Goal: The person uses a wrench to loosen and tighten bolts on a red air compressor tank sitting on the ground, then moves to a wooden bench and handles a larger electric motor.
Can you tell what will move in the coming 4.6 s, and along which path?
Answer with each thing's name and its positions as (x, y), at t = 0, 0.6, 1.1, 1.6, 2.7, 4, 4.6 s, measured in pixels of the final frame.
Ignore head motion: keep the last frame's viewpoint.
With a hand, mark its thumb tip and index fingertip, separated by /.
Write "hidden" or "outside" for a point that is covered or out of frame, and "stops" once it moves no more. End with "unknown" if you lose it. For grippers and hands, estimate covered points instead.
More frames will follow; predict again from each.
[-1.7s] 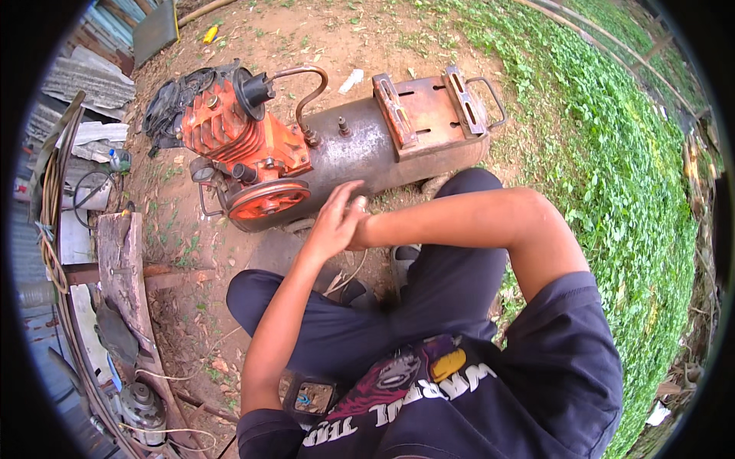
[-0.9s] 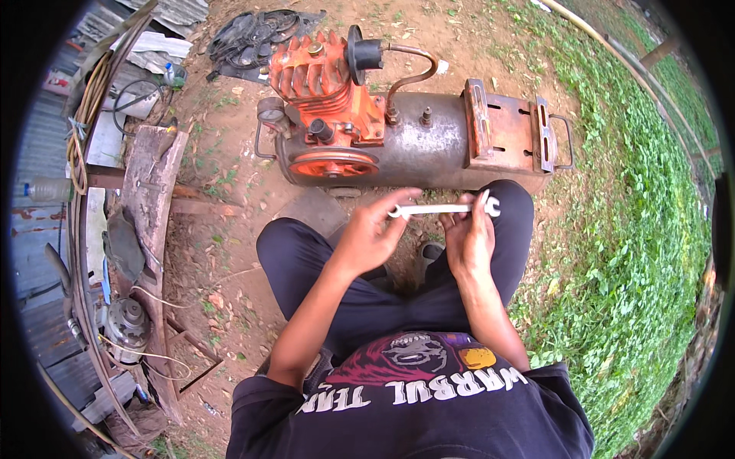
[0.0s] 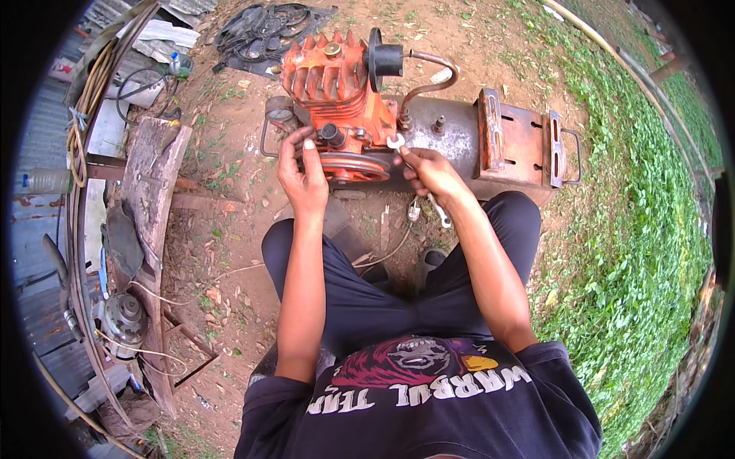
silver combination wrench: (420, 180) (440, 182) (424, 188) (409, 152) (409, 141) (411, 144) (405, 128)
left hand: (307, 141)/(308, 128) (312, 140)/(319, 148) (312, 138)/(311, 162) (315, 137)/(313, 162) stops
right hand: (403, 149)/(401, 166) (453, 182)/(441, 186) (432, 219)/(424, 209) (438, 163)/(438, 159) (439, 149)/(442, 144) (447, 156)/(448, 148) (442, 121)/(443, 123)

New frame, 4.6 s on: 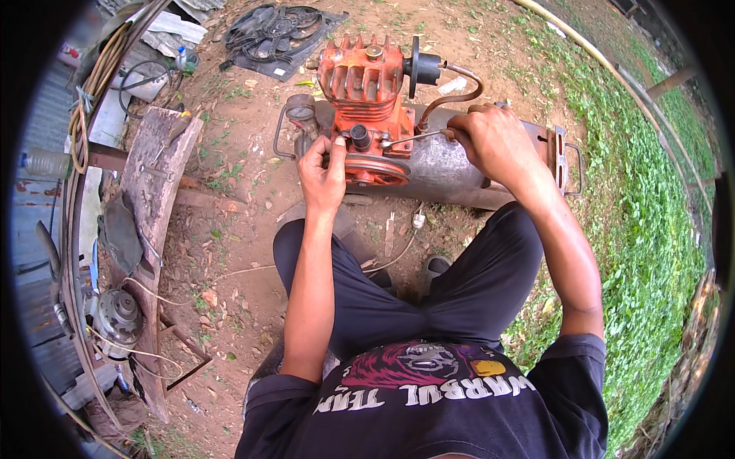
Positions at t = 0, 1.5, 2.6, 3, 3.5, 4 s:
silver combination wrench: (426, 135) (428, 152) (424, 136) (416, 131) (403, 175) (428, 160)
right hand: (462, 132)/(462, 133) (465, 166)/(466, 162) (461, 142)/(461, 141) (449, 133)/(454, 131) (412, 190)/(411, 183) (459, 178)/(455, 166)

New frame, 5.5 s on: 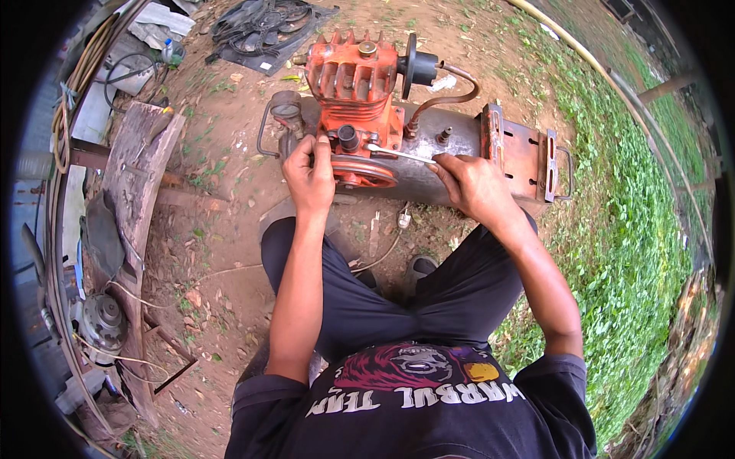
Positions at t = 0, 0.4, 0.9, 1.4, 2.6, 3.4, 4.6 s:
silver combination wrench: (415, 157) (414, 142) (409, 155) (404, 153) (400, 160) (406, 142) (394, 151)
left hand: (321, 137)/(319, 161) (320, 137)/(318, 162) (316, 141)/(313, 167) (327, 134)/(326, 153) (332, 135)/(329, 154) (337, 138)/(334, 153) (322, 133)/(317, 154)
right hand: (438, 170)/(445, 168) (447, 151)/(452, 150) (429, 163)/(441, 165) (415, 161)/(427, 165) (404, 168)/(406, 160) (420, 145)/(440, 147) (389, 153)/(394, 153)

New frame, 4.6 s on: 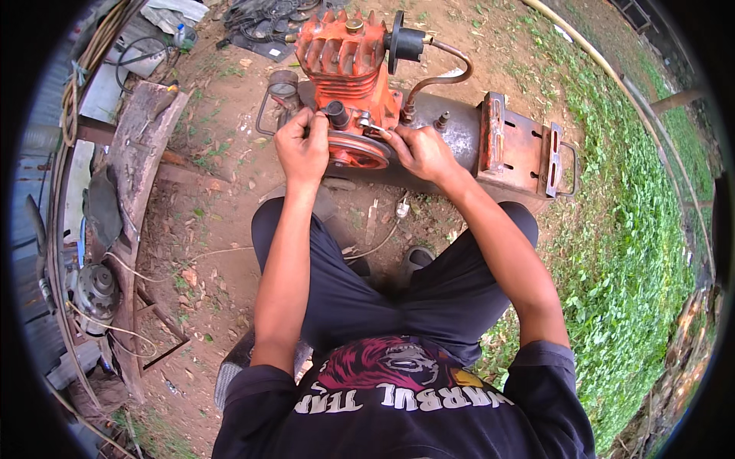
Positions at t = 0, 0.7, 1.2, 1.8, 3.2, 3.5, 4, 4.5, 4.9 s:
silver combination wrench: (393, 135) (422, 149) (406, 177) (423, 135) (416, 153) (410, 156) (415, 146) stops
left hand: (318, 113)/(313, 134) (309, 117)/(308, 138) (309, 119)/(309, 140) (328, 111)/(306, 107) (391, 52)/(374, 21) stops
right hand: (387, 138)/(394, 138) (422, 148)/(437, 166) (402, 147)/(393, 176) (407, 135)/(440, 154) (417, 148)/(417, 170) (408, 150)/(414, 170) (413, 142)/(424, 157) (412, 138)/(430, 149) (408, 138)/(419, 154)

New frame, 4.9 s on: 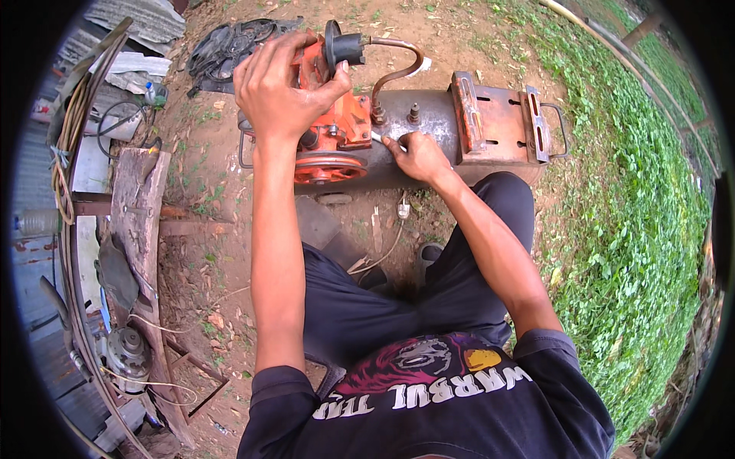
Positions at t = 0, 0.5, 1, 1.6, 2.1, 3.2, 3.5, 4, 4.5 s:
silver combination wrench: (395, 146) (392, 141) (392, 144) (404, 148) (399, 162) (437, 135) (433, 137) (439, 140) (420, 168)
right hand: (387, 139)/(403, 152) (380, 138)/(389, 151) (383, 140)/(393, 151) (407, 155)/(417, 157) (406, 173)/(413, 182) (439, 146)/(445, 136) (438, 152)/(441, 140) (445, 146)/(425, 148) (423, 179)/(415, 184)

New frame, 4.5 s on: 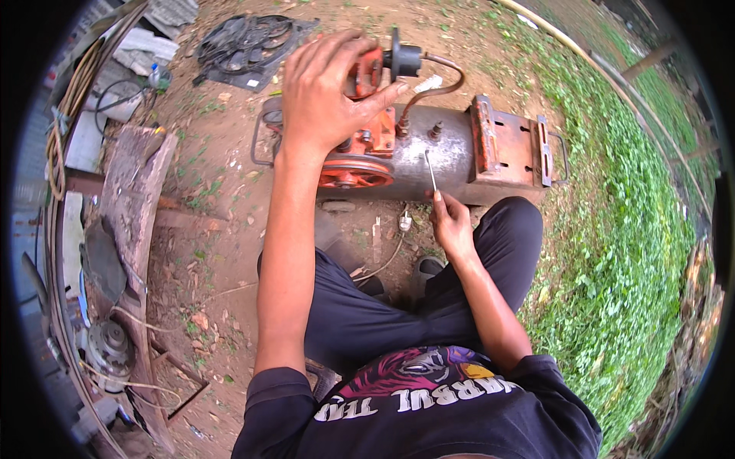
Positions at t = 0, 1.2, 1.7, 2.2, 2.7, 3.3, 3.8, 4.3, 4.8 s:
silver combination wrench: (434, 184) (127, 268) (133, 269) (122, 251) (227, 237) (422, 203) (403, 184) (391, 188) (393, 184)
left hand: (387, 81)/(370, 47) (109, 269)/(111, 267) (108, 273)/(114, 270) (102, 273)/(105, 271) (72, 150)/(76, 142) (316, 82)/(287, 62) (326, 81)/(306, 57) (323, 78)/(309, 50) (321, 84)/(307, 52)
right hand: (436, 194)/(427, 198) (144, 272)/(143, 267) (133, 269)/(138, 273) (127, 255)/(129, 258) (222, 242)/(235, 254) (428, 215)/(416, 207) (406, 197)/(394, 193) (396, 207)/(385, 205) (395, 202)/(383, 204)

